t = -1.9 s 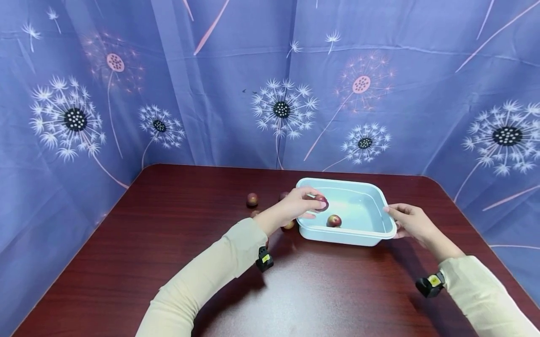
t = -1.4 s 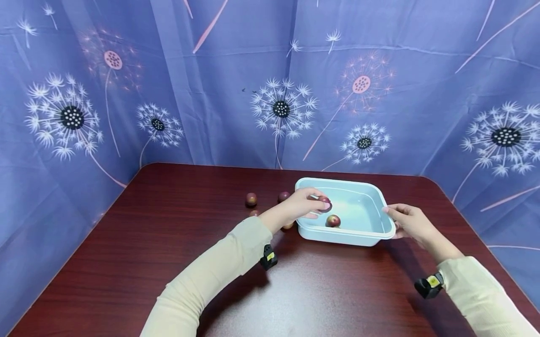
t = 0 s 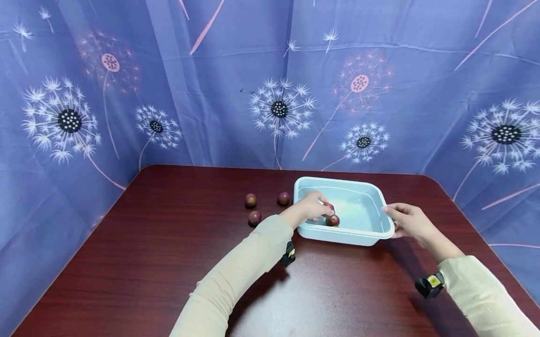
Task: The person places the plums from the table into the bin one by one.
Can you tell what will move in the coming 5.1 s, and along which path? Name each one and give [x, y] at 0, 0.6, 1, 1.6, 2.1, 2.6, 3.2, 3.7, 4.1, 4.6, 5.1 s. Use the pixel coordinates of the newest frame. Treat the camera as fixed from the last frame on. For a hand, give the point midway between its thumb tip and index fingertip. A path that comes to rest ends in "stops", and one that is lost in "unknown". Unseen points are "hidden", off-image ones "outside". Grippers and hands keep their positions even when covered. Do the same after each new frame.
dark red plum: [328, 211] [326, 221] [324, 224] hidden hidden [311, 224] stops
left hand: [335, 210] [328, 217] [331, 218] [334, 209] [334, 202] [326, 191] [308, 189] [295, 200] [288, 213] [269, 223] [254, 240]

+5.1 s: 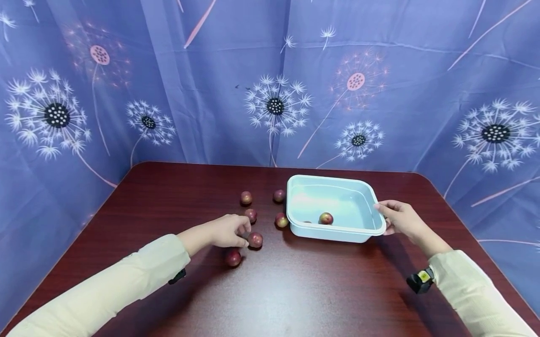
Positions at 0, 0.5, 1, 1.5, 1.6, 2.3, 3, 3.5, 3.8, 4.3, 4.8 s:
purple-red plum: [233, 258] [233, 258] [232, 261] [232, 259] [233, 258] [242, 251] [252, 245] [262, 238] [267, 232] [283, 221] [294, 210]
left hand: [250, 239] [244, 250] [241, 259] [239, 262] [240, 261] [249, 254] [260, 245] [270, 235] [275, 230] [289, 216] [300, 206]

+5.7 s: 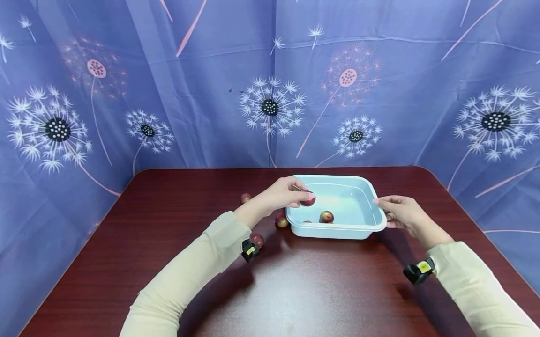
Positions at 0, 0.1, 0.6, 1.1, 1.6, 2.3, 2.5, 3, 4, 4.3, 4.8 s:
purple-red plum: [308, 198] [309, 197] [316, 198] [323, 199] [323, 200] [320, 200] [319, 202] [316, 209] stops
left hand: [313, 195] [315, 194] [321, 194] [328, 197] [330, 197] [327, 200] [326, 202] [323, 207] [325, 201] [325, 193] [319, 181]

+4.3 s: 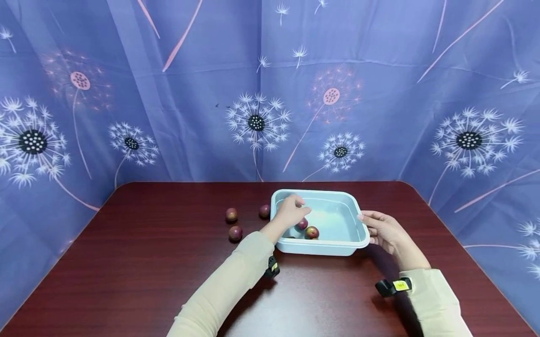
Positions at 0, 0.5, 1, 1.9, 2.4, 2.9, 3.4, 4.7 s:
left hand: [311, 207] [305, 195] [290, 194] [266, 216] [255, 234] [248, 249] [246, 254] [251, 257]

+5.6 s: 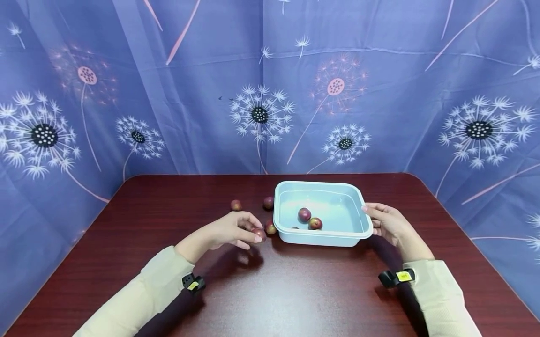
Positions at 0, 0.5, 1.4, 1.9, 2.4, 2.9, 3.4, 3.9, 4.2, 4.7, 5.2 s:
red plum: [258, 235] [269, 222] [289, 210] [303, 211] [308, 217] [316, 222] [316, 223] [316, 223] [314, 222] [306, 226] [306, 226]
left hand: [264, 234] [275, 221] [295, 209] [308, 209] [314, 216] [322, 220] [324, 223] [323, 224] [322, 222] [320, 214] [321, 211]

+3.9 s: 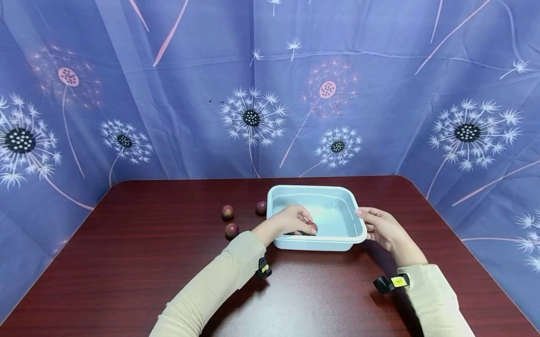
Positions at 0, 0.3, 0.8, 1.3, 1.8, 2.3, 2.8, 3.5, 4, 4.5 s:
left hand: [316, 228] [316, 226] [314, 218] [315, 215] [317, 210] [309, 202] [294, 195] [273, 196] [257, 202] [241, 209]

